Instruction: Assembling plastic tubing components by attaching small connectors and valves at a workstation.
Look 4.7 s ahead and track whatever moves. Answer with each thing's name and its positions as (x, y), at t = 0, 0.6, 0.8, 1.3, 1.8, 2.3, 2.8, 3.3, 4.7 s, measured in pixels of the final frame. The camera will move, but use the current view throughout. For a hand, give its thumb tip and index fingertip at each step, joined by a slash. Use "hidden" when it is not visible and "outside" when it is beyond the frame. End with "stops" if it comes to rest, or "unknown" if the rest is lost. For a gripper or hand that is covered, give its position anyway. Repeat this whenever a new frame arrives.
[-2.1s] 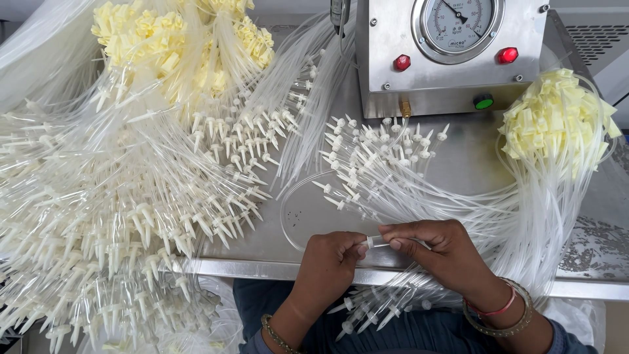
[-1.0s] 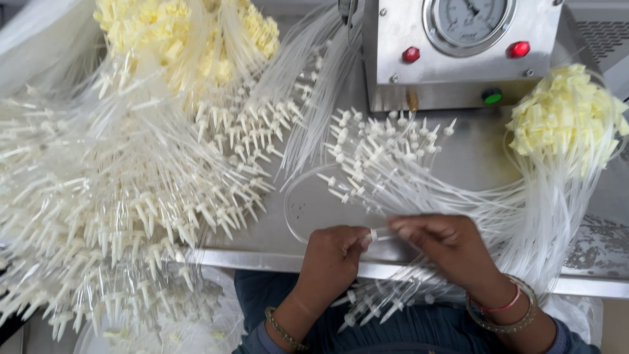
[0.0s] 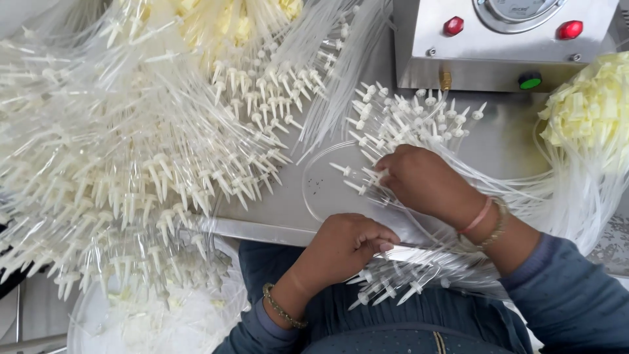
clear tube with drip chamber and white spike: (351, 173) (349, 168) (361, 166) (407, 200) (392, 208) (402, 222) (405, 223) (405, 224) (395, 222)
left hand: (390, 248)/(396, 241) (392, 236)/(392, 229) (378, 220)/(383, 211) (370, 218)/(384, 201) (374, 217)/(380, 207) (378, 227)/(390, 216) (383, 231)/(393, 220) (389, 229)/(390, 227) (371, 228)/(379, 219)
right hand: (388, 178)/(390, 176) (373, 196)/(355, 175) (385, 182)/(368, 161) (431, 201)/(416, 189) (415, 210)/(404, 188) (426, 228)/(415, 217) (426, 231)/(417, 219) (426, 230)/(418, 220) (446, 224)/(431, 213)

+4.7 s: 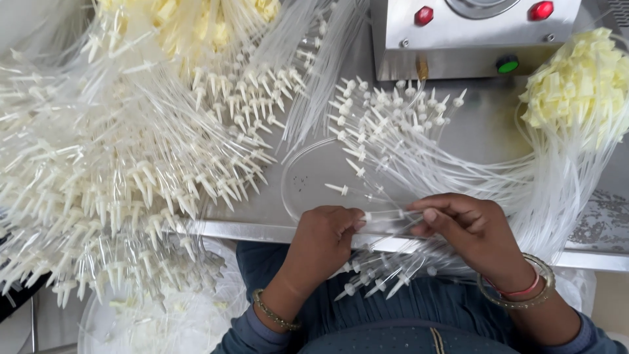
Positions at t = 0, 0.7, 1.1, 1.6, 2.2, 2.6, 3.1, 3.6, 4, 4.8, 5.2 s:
clear tube with drip chamber and white spike: (350, 192) (351, 202) (374, 210) (366, 206) (387, 217) (387, 218) (387, 219) (389, 218) (386, 217) hidden hidden
left hand: (355, 224)/(362, 214) (363, 247)/(373, 243) (345, 216)/(353, 202) (341, 213)/(349, 204) (372, 222)/(375, 219) (375, 222)/(376, 219) (374, 223)/(376, 220) (376, 222)/(376, 219) (371, 224)/(373, 217) (346, 224)/(360, 209) (378, 240)/(387, 235)
right hand: (429, 216)/(414, 206) (372, 218)/(356, 199) (397, 221)/(377, 205) (417, 210)/(411, 199) (409, 222)/(403, 214) (411, 221)/(404, 212) (412, 221)/(405, 214) (411, 222)/(404, 213) (413, 222)/(406, 212) (384, 190)/(371, 176) (365, 163)/(354, 151)

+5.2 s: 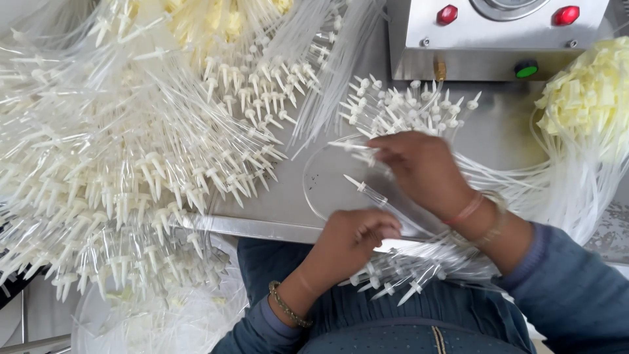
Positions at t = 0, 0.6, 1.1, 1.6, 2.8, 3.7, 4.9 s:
clear tube with drip chamber and white spike: (354, 147) (410, 203) (387, 197) (402, 222) (403, 219) hidden hidden
clear tube with drip chamber and white spike: (367, 191) (367, 191) (367, 191) (367, 191) (367, 191) (380, 188) (399, 222)
left hand: (391, 241)/(400, 237) (380, 212)/(390, 199) (367, 205)/(375, 192) (379, 226)/(390, 216) (389, 229)/(392, 219) (367, 218)/(377, 210) (380, 227)/(384, 224)
right hand: (380, 163)/(369, 150) (438, 207)/(429, 193) (441, 203)/(430, 190) (425, 228)/(417, 216) (434, 218)/(425, 212) (407, 202)/(392, 183) (424, 230)/(417, 219)

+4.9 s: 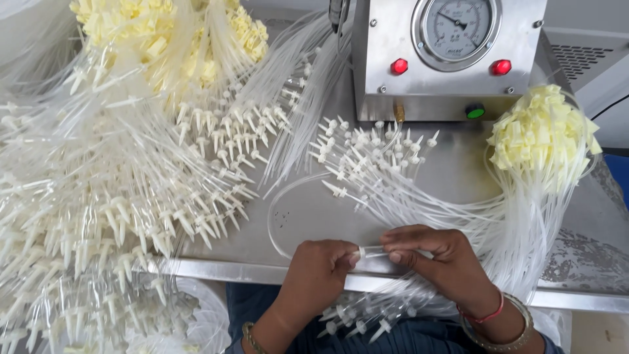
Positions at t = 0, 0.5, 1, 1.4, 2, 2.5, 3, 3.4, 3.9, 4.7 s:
clear tube with drip chamber and white spike: hidden hidden hidden hidden hidden (374, 236) (358, 230) (372, 245) stops
left hand: (353, 259)/(358, 255) (363, 258)/(363, 257) (353, 250)/(353, 251) (360, 262)/(365, 253) (353, 264)/(358, 260) (344, 245)/(351, 230) (344, 242)/(350, 230) (354, 254)/(360, 244) (359, 257)/(361, 245) (360, 255)/(359, 252)
right hand: (396, 259)/(388, 248) (395, 261)/(387, 250) (412, 231)/(409, 221) (376, 218)/(372, 203) (348, 258)/(337, 244) (389, 243)/(375, 224) (390, 246)/(385, 213) (404, 247)/(394, 236) (399, 253)/(391, 244) (397, 255)/(390, 245)

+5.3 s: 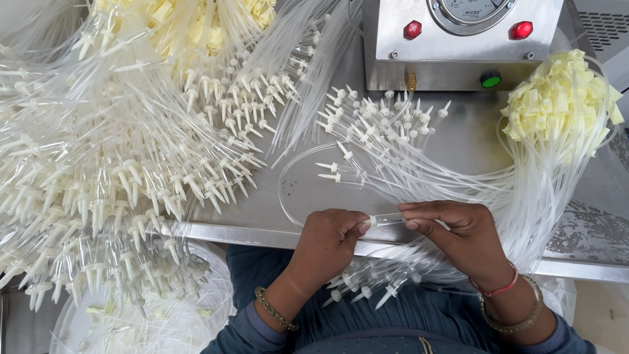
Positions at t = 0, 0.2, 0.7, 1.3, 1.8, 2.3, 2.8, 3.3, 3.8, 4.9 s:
clear tube with drip chamber and white spike: (344, 178) (344, 178) (344, 178) (344, 186) (375, 211) (370, 209) (379, 220) (379, 220) (377, 216) hidden
clear tube with drip chamber and white spike: (340, 168) (340, 168) (340, 168) (340, 168) (340, 168) (340, 168) (340, 168) (340, 168) (340, 168) (379, 205)
left hand: (368, 226)/(367, 223) (351, 229)/(358, 224) (330, 207)/(334, 197) (351, 214)/(358, 203) (350, 220)/(360, 205) (345, 219)/(356, 212) (366, 226)/(369, 220) (369, 225)/(365, 224) (366, 225)/(367, 222) (350, 214)/(358, 203)
right hand: (414, 226)/(408, 218) (430, 225)/(420, 211) (389, 250)/(369, 227) (365, 201)/(354, 185) (402, 219)/(381, 206) (413, 200)/(402, 193) (399, 224)/(391, 212) (400, 223)/(391, 214) (408, 212)/(399, 205) (401, 209)/(385, 196)

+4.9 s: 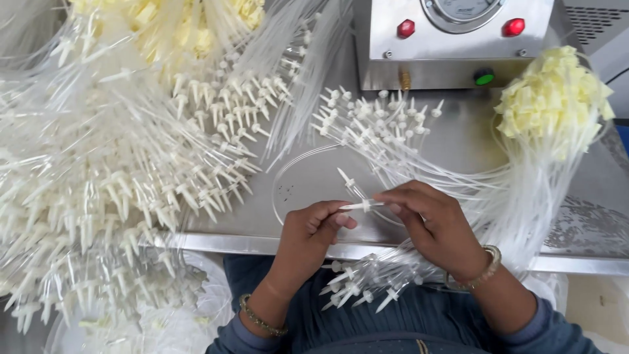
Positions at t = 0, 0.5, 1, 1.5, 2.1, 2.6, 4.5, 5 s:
clear tube with drip chamber and white spike: (372, 205) (358, 218) (377, 218) (379, 214) (373, 209) hidden hidden hidden
clear tube with drip chamber and white spike: (354, 188) (354, 188) (354, 188) (354, 188) (354, 188) (354, 188) (376, 220) (375, 221)
left hand: (343, 215)/(351, 203) (346, 223)/(353, 217) (354, 232)/(364, 222) (357, 222)/(360, 216) (345, 219)/(356, 209) (340, 227)/(351, 215) (358, 225)/(361, 220) (359, 226)/(361, 220)
right hand: (394, 208)/(377, 195) (390, 222)/(362, 204) (395, 210)/(386, 203) (394, 220)/(387, 212) (411, 198)/(401, 197) (370, 214)/(359, 194) (396, 222)/(389, 213) (396, 222)/(389, 213)

